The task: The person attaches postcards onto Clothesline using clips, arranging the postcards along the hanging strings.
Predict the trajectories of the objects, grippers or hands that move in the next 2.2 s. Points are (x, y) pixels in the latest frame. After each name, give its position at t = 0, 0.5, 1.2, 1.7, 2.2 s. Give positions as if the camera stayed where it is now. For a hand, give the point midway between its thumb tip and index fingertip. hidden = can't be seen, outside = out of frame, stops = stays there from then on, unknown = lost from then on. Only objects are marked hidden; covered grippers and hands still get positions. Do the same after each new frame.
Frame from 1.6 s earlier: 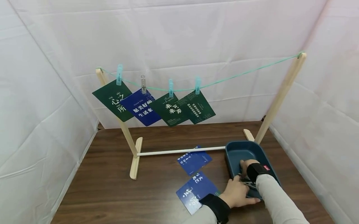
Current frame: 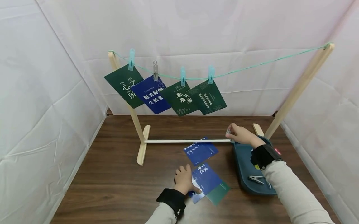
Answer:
blue postcard with large white characters: (203, 182) (199, 173) (218, 136) (237, 105) (233, 98)
gray clothespin: (229, 132) (226, 132) (250, 98) (262, 68) (258, 53)
left hand: (196, 176) (194, 171) (211, 136) (227, 111) (228, 105)
right hand: (227, 132) (224, 130) (248, 94) (261, 62) (259, 51)

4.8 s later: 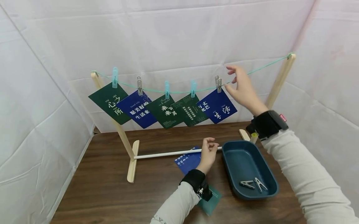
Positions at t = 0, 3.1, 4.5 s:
gray clothespin: (260, 184) hidden (202, 166)

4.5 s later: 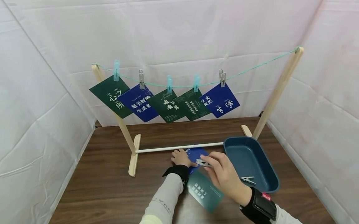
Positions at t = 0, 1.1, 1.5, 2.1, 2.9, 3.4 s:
blue postcard with text along its edge: (196, 157) (199, 149) (210, 144) (214, 140) (241, 115) (247, 97)
gray clothespin: (204, 162) (208, 167) (214, 165) (227, 156) (258, 82) (260, 61)
left hand: (190, 155) (191, 145) (198, 142) (205, 126) (233, 112) (236, 93)
right hand: (205, 160) (209, 163) (214, 163) (230, 152) (262, 83) (261, 57)

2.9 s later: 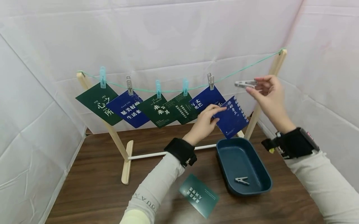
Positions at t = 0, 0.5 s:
blue postcard with text along its edge: (231, 117) (236, 99)
gray clothespin: (245, 84) (246, 64)
left hand: (223, 114) (225, 95)
right hand: (249, 84) (247, 60)

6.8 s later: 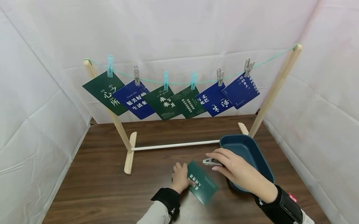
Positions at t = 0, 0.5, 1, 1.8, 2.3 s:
green postcard with bold white text: (200, 182) (201, 151) (201, 142) (239, 123) (268, 94)
gray clothespin: (211, 162) (225, 158) (229, 161) (261, 123) (293, 65)
left hand: (193, 172) (190, 153) (191, 136) (228, 111) (257, 88)
right hand: (210, 160) (226, 155) (229, 156) (262, 121) (293, 58)

